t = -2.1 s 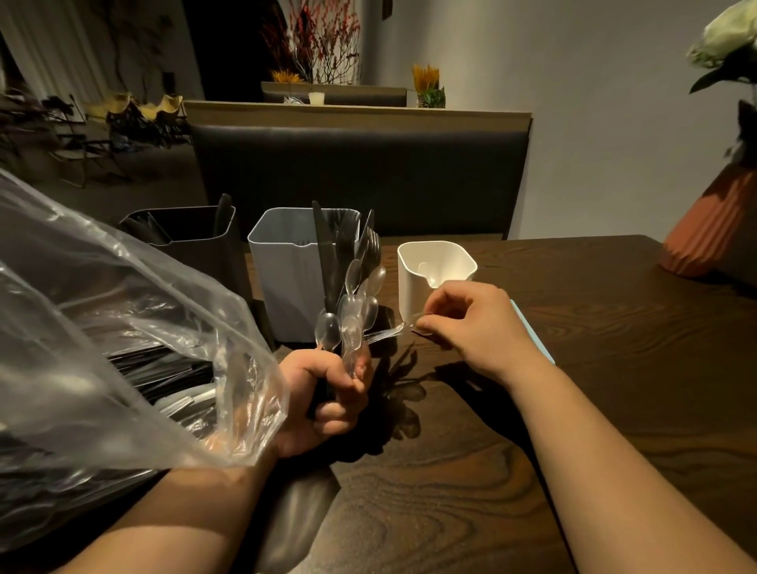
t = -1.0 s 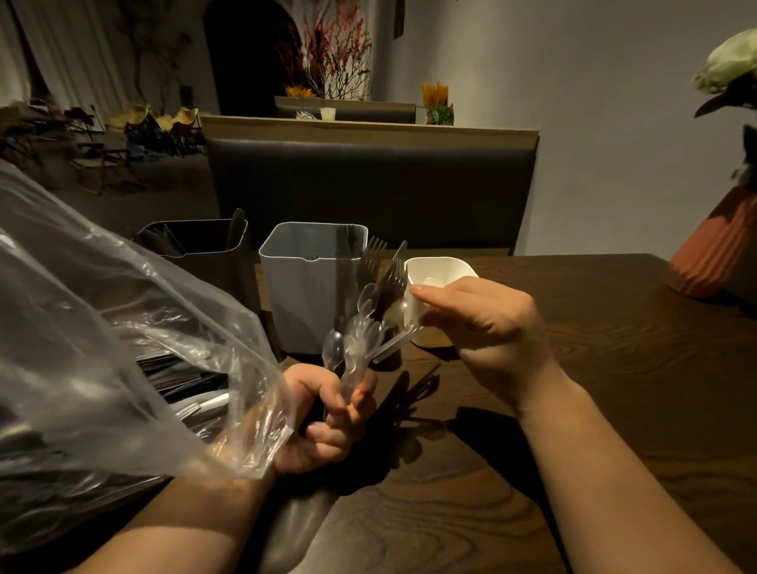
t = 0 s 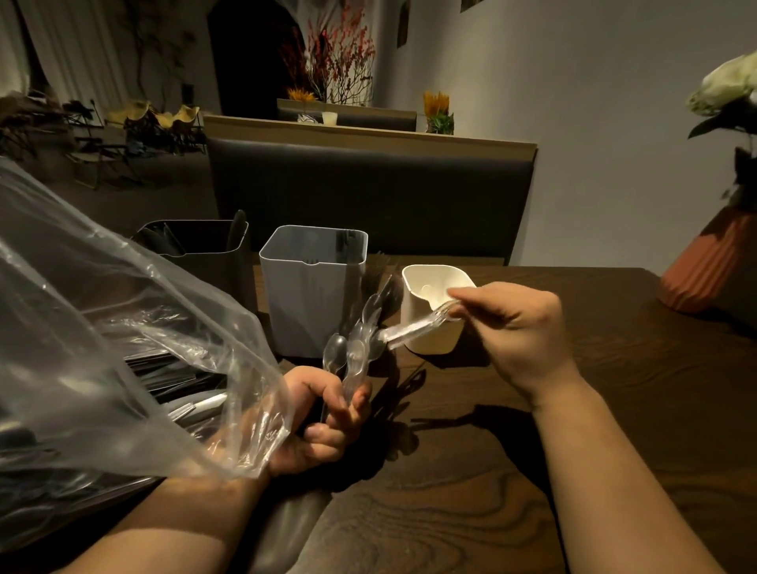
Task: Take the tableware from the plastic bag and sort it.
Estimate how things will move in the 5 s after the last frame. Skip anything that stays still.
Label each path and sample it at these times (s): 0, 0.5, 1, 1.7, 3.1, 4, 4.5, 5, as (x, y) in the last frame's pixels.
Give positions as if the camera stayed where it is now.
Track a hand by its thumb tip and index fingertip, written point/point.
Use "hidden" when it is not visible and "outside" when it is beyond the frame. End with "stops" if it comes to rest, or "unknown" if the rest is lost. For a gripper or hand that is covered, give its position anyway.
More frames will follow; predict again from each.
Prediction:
bunch of mixed plastic cutlery: (357, 331) (363, 323) (349, 315) (374, 324) stops
small bunch of clear plastic spoons: (420, 325) (452, 293) hidden hidden hidden hidden hidden hidden
left hand: (349, 412)/(362, 403) (355, 409)/(362, 396) (349, 398)/(362, 386) (377, 412)/(383, 400) (385, 394)/(413, 390) (389, 395)/(399, 386) (394, 394)/(402, 388) (395, 396)/(420, 382)
right hand: (455, 307)/(451, 284) (456, 273)/(445, 262) (433, 279)/(427, 255) (391, 352)/(390, 314) (401, 338)/(396, 290) (392, 342)/(394, 314) (395, 335)/(407, 319) (395, 336)/(407, 324)

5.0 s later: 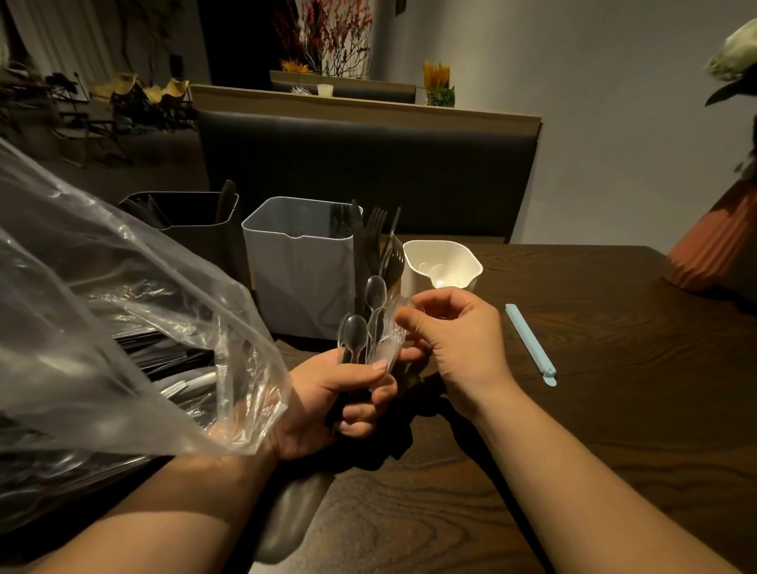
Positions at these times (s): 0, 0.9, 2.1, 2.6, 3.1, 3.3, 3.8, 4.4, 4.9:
left hand: (396, 377)/(421, 362) (391, 374)/(419, 363) (396, 381)/(426, 382) (387, 364)/(415, 367) (383, 359)/(399, 372) (388, 369)/(403, 374) (389, 360)/(398, 367) (390, 354)/(404, 366) (388, 352)/(398, 364)
right hand: (395, 314)/(408, 301) (441, 285)/(448, 274) (405, 318)/(405, 294) (406, 314)/(406, 282) (408, 310)/(401, 297) (413, 307)/(406, 301) (412, 309)/(410, 288) (405, 317)/(402, 306) (400, 313)/(397, 301)

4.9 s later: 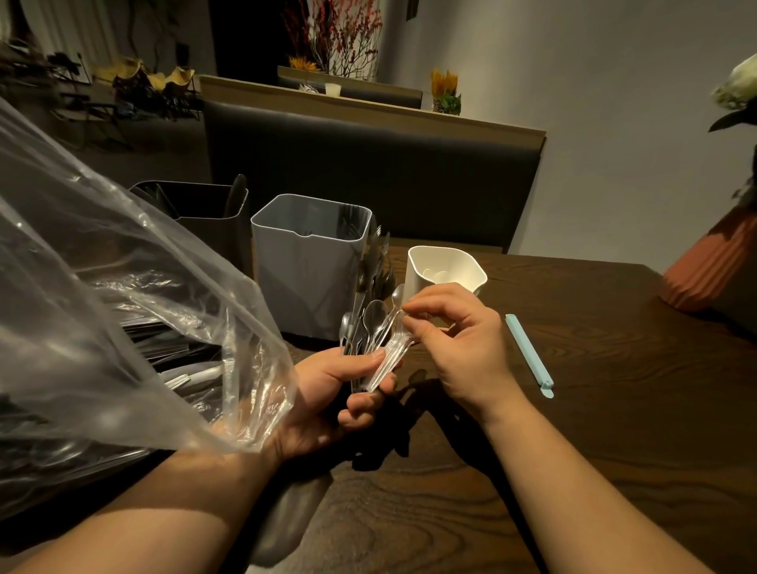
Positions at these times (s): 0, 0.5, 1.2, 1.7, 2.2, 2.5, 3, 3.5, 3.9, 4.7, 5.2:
bunch of mixed plastic cutlery: (365, 308) (366, 302) (364, 302) (367, 302) (372, 303) (371, 306) (376, 306) (367, 303) (368, 299) (352, 296) (382, 309)
bunch of clear plastic spoons: (393, 350) (388, 340) (389, 340) (393, 342) (429, 340) (422, 349) (405, 390) (489, 248) (456, 278) hidden hidden
small bunch of clear plastic spoons: hidden hidden hidden hidden hidden hidden hidden (405, 357) (415, 340) (423, 328) (443, 354)
left hand: (393, 357)/(401, 369) (394, 355)/(404, 372) (393, 356)/(401, 367) (395, 354)/(404, 368) (388, 344)/(400, 365) (390, 347)/(393, 376) (400, 349)/(403, 371) (393, 358)/(391, 360) (393, 355)/(393, 356) (402, 346)/(392, 378) (406, 354)/(399, 386)
right hand: (405, 319)/(403, 307) (408, 309)/(416, 308) (403, 309)/(401, 298) (409, 311)/(404, 292) (446, 303)/(441, 284) (441, 313)/(436, 297) (413, 344)/(403, 330) (519, 227)/(519, 217) (450, 254)/(447, 248) (443, 300)/(424, 289) (460, 315)/(445, 296)

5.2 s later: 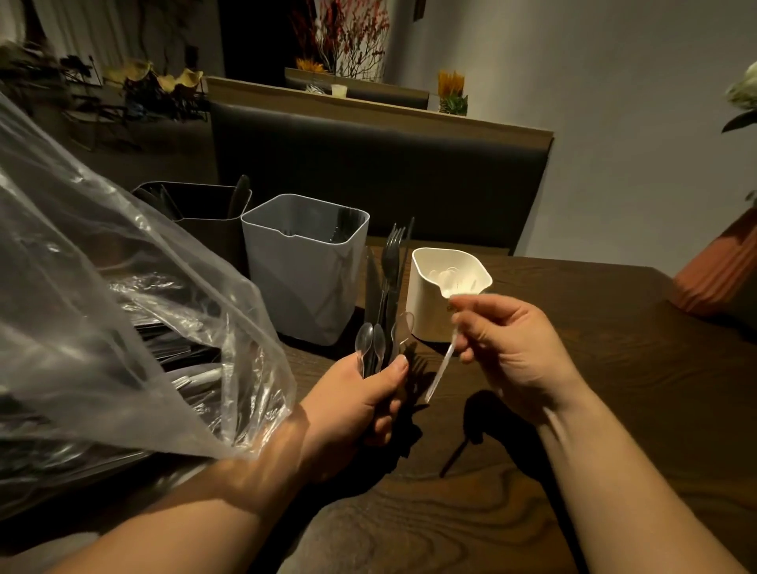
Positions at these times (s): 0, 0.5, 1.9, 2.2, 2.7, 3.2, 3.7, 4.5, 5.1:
bunch of mixed plastic cutlery: (384, 312) (396, 319) (427, 339) (424, 338) (403, 324) (377, 315) stops
small bunch of clear plastic spoons: (446, 359) (414, 373) (474, 327) (470, 332) (450, 351) (425, 376) (406, 391) (421, 394) (398, 401)
left hand: (409, 358)/(401, 391) (424, 366)/(420, 388) (434, 407)/(420, 416) (430, 410)/(422, 416) (431, 373)/(426, 381) (401, 343)/(421, 369) (415, 355)/(413, 357) (413, 364)/(404, 347) (432, 381)/(409, 353)
right hand: (464, 319)/(449, 299) (420, 338)/(414, 322) (489, 292)/(480, 287) (485, 294)/(475, 290) (460, 304)/(451, 298) (427, 330)/(415, 321) (408, 342)/(400, 335) (421, 347)/(407, 343) (398, 349)/(386, 340)

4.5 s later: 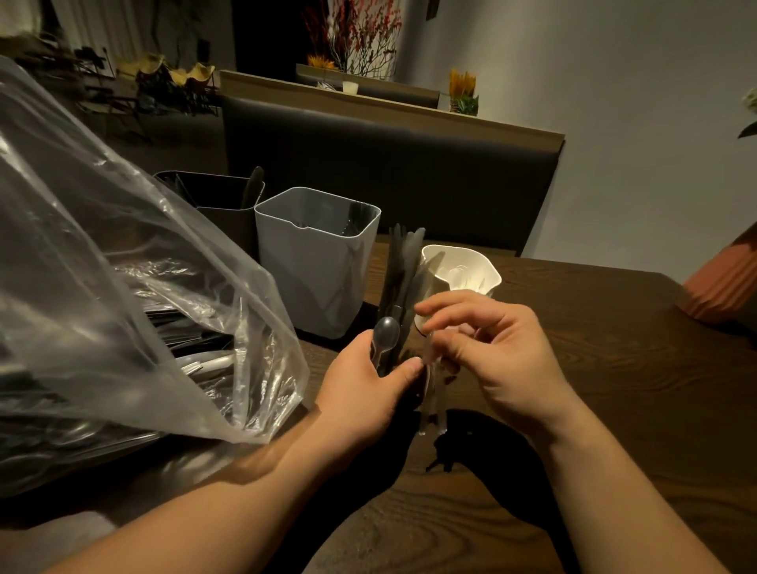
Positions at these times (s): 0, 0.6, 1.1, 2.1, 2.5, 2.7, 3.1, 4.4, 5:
bunch of mixed plastic cutlery: (394, 310) (393, 305) (377, 307) (390, 312) (402, 312) (388, 310) stops
small bunch of clear plastic spoons: (433, 381) (409, 388) (446, 360) (438, 349) (440, 352) (438, 344) (433, 343) (431, 350) (496, 267)
left hand: (424, 354)/(415, 337) (443, 370)/(420, 343) (402, 339)/(400, 346) (415, 358)/(409, 373) (432, 367)/(432, 371) (428, 360)/(427, 368) (427, 368)/(416, 371) (422, 360)/(417, 368) (418, 354)/(412, 372)
right hand: (433, 336)/(420, 331) (411, 337)/(400, 327) (461, 316)/(456, 304) (457, 311)/(453, 294) (454, 309)/(458, 287) (451, 308)/(454, 289) (448, 312)/(444, 298) (445, 321)/(443, 307) (521, 236)/(521, 221)

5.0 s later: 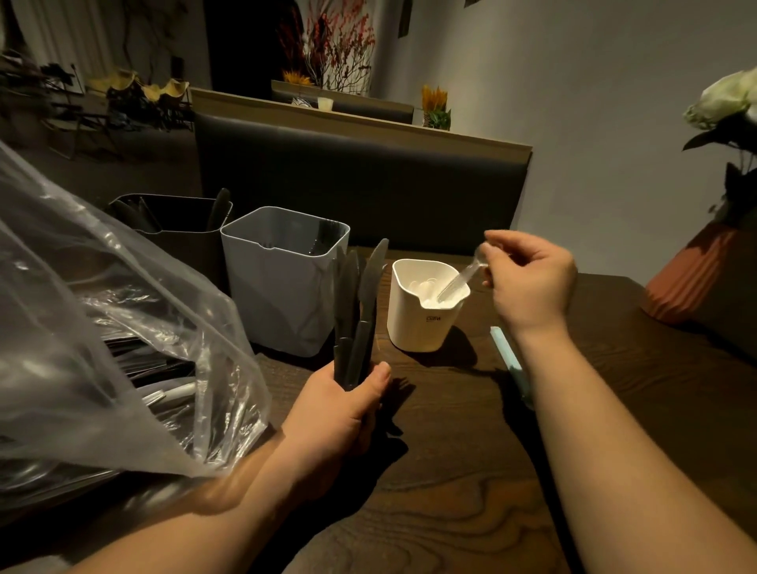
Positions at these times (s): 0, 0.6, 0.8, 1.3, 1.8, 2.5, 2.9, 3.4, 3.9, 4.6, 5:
bunch of mixed plastic cutlery: (355, 323) (360, 310) (374, 308) (369, 317) (352, 315) (273, 270) (192, 255) (179, 243) (241, 256) (330, 300) (327, 308)
bunch of black plastic knives: hidden hidden (404, 303) (400, 318) (398, 326) (377, 187) (248, 160) (211, 205) stops
black plastic fork: hidden hidden hidden hidden hidden hidden hidden hidden hidden (359, 295) (370, 310)
gray plastic container: (284, 281) (284, 281) (284, 281) (284, 281) (284, 281) (284, 281) (284, 281) (284, 281) (303, 274) (327, 277) (327, 277)
left hand: (388, 367)/(384, 385) (364, 331)/(386, 370) (377, 350)/(393, 369) (374, 342)/(388, 363) (365, 353)/(375, 349) (290, 294)/(298, 310) (210, 277)/(216, 312) (223, 271)/(251, 333) (259, 280)/(288, 304) (336, 334)/(383, 352) (340, 339)/(367, 356)
right hand: (484, 247)/(484, 233) (404, 271)/(392, 279) (370, 297)/(377, 296) (388, 309)/(382, 316) (388, 317)/(380, 319) (407, 141)/(394, 148) (257, 122)/(254, 122) (200, 207)/(202, 176) (320, 254)/(288, 236) (368, 280)/(359, 265) (374, 287)/(379, 281)

